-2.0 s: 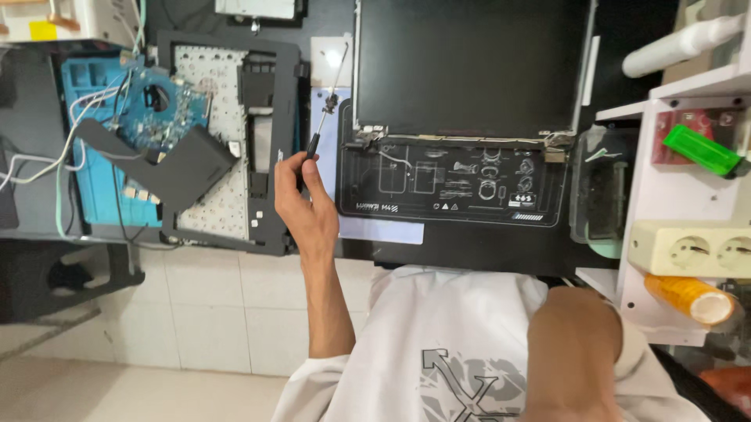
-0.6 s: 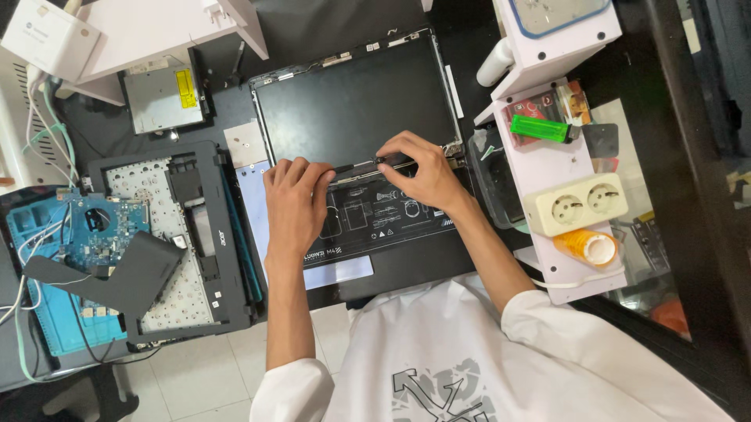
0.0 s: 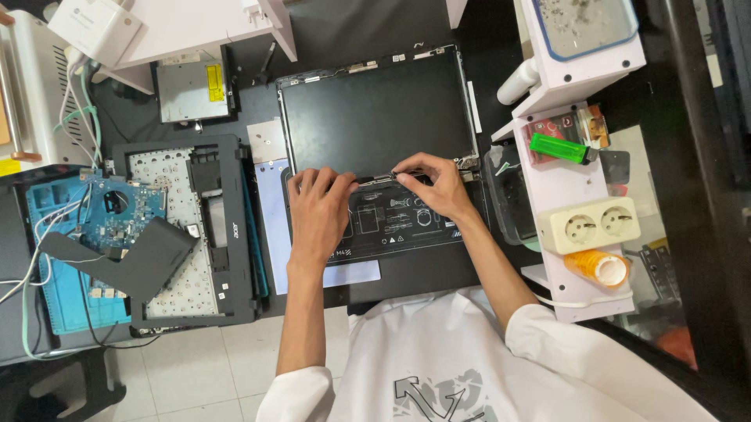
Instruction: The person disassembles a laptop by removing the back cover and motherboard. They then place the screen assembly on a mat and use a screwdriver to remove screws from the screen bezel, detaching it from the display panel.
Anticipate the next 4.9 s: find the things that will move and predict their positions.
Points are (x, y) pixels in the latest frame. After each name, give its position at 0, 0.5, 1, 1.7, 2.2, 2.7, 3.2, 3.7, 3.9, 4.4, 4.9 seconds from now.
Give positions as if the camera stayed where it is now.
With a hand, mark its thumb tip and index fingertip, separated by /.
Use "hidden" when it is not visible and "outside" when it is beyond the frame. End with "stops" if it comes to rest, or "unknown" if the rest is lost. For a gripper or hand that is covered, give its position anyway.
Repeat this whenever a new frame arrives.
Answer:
left hand: (354, 186)/(352, 179) (351, 181)/(351, 175) (351, 179)/(349, 178) (344, 189)/(342, 187) (343, 193)/(341, 191) (351, 192)/(350, 189) (357, 188)/(356, 184) (355, 187)/(356, 178) (358, 191)/(354, 185) (357, 191)/(357, 190) (359, 193)/(358, 205)
right hand: (400, 180)/(397, 172) (400, 179)/(395, 174) (395, 182)/(394, 172) (388, 189)/(390, 181) (387, 191)/(390, 184) (399, 191)/(400, 180) (403, 189)/(406, 177) (403, 188)/(406, 175) (406, 186)/(411, 171) (404, 180)/(406, 165) (410, 181)/(419, 151)

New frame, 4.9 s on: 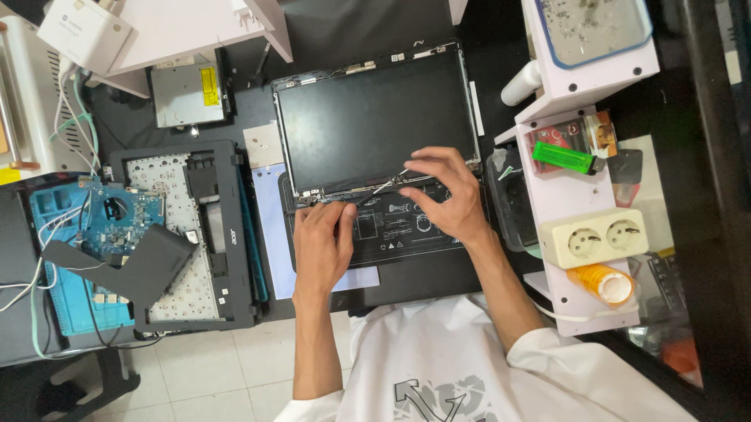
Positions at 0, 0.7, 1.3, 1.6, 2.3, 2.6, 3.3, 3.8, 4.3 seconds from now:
black-handled screwdriver: (384, 186) (384, 197) (386, 200) (390, 201) (392, 202) (393, 205) (397, 204) (398, 204) (395, 198)
left hand: (349, 205)/(349, 216) (357, 213)/(352, 227) (356, 216)/(355, 230) (359, 216)/(359, 231) (360, 215)/(365, 235) (359, 215)/(367, 238) (364, 214)/(372, 244) stops
right hand: (403, 191)/(411, 161) (404, 196)/(404, 191) (404, 195)/(407, 189) (405, 198)/(409, 190) (407, 198)/(414, 192) (408, 199)/(411, 193) (413, 201)/(413, 188) (415, 201)/(409, 186) (410, 192)/(404, 180)

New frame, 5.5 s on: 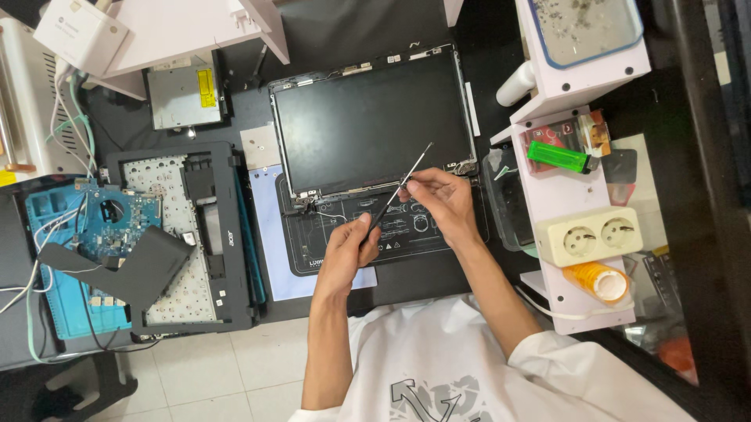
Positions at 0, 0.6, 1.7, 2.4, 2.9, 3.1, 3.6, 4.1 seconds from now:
black-handled screwdriver: (397, 191) (407, 201) (402, 202) (405, 208) (407, 208) (407, 208) (406, 210) (400, 209)
left hand: (365, 214)/(374, 242) (381, 220)/(379, 247) (383, 223)/(393, 241) (385, 225)/(393, 247) (387, 225)/(395, 245) (386, 224)/(395, 246) (387, 226)/(399, 248) (381, 226)/(389, 248)
right hand: (411, 184)/(405, 178) (421, 190)/(411, 183) (416, 187)/(402, 186) (412, 192)/(405, 192) stops

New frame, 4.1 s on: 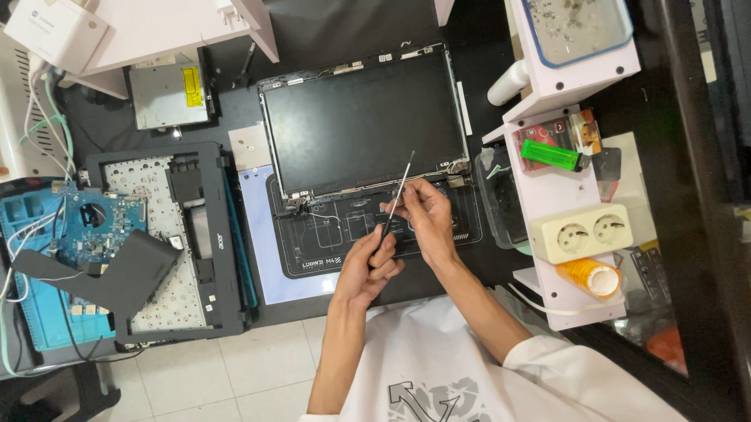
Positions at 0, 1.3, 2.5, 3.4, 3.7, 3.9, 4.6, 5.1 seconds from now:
black-handled screwdriver: (393, 207) (384, 218) (388, 219) (375, 221) (379, 226) (380, 226) (386, 228) (387, 225)
left hand: (375, 224)/(383, 247) (367, 233)/(374, 240) (367, 242)/(362, 235) (357, 243)/(355, 238) (359, 246)/(357, 238) (362, 246)/(358, 237) (372, 243)/(367, 232) (370, 238)/(366, 229)
right hand: (405, 186)/(396, 193) (427, 180)/(420, 173) (434, 185)/(433, 179) (417, 201)/(420, 189) (426, 197)/(427, 186) (426, 200)/(425, 192) (432, 207)/(429, 200) (434, 207)/(431, 200)

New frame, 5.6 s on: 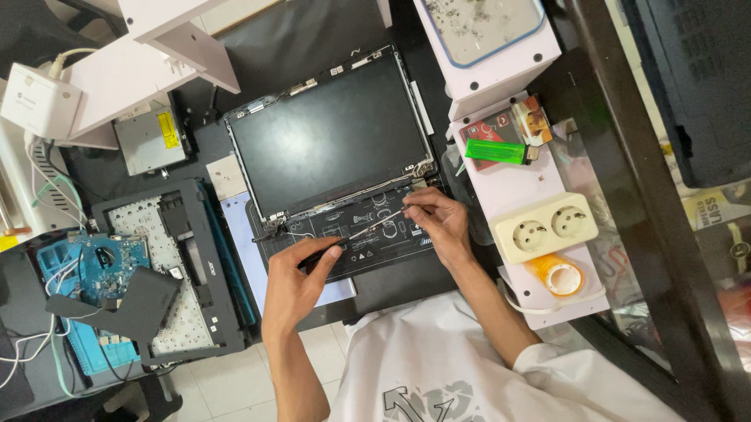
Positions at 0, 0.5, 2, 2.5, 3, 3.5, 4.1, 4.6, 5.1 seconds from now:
black-handled screwdriver: (359, 233) (344, 216) (395, 174) hidden hidden hidden hidden hidden (369, 178)
left hand: (337, 249)/(335, 239) (334, 228)/(328, 218) (379, 174)/(380, 175) (414, 178)/(415, 169) (409, 169)/(408, 155) (423, 166)/(423, 156) (421, 168)/(423, 162) (421, 163)/(420, 154) (346, 195)/(346, 194)
right hand: (409, 211)/(406, 203) (411, 211)/(420, 181) (425, 199)/(435, 179) (423, 199)/(438, 174) (425, 199)/(438, 175) (420, 201)/(445, 169) (425, 199)/(440, 174) (429, 193)/(434, 181) (434, 190)/(436, 183)

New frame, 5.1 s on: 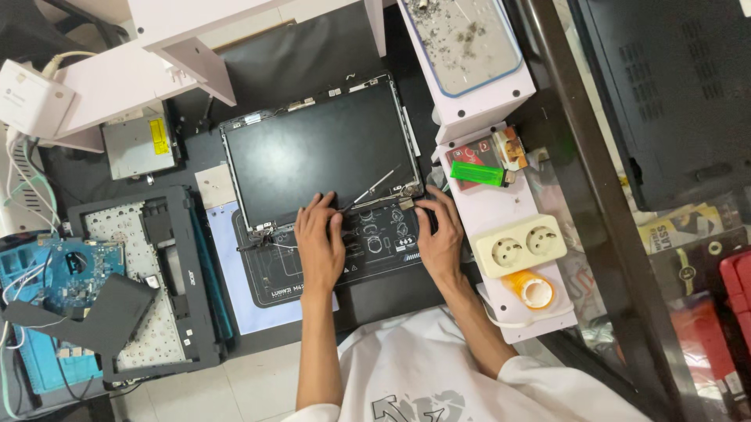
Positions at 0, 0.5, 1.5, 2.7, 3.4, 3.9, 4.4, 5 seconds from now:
black-handled screwdriver: (359, 198) (369, 206) (373, 205) (365, 214) (377, 215) (352, 238) (348, 252) (325, 245)
left hand: (336, 213)/(337, 212) (347, 223)/(347, 221) (349, 223)/(352, 223) (345, 229)/(347, 228) (354, 225)/(356, 227) (324, 246)/(328, 262) (319, 259)/(325, 274) (304, 262)/(306, 265)
right hand: (420, 211)/(422, 205) (422, 211)/(423, 204) (421, 210)/(424, 200) (409, 218)/(416, 203) (413, 212)/(429, 193) (382, 232)/(398, 210) (374, 242)/(374, 232) (389, 234)/(391, 212)

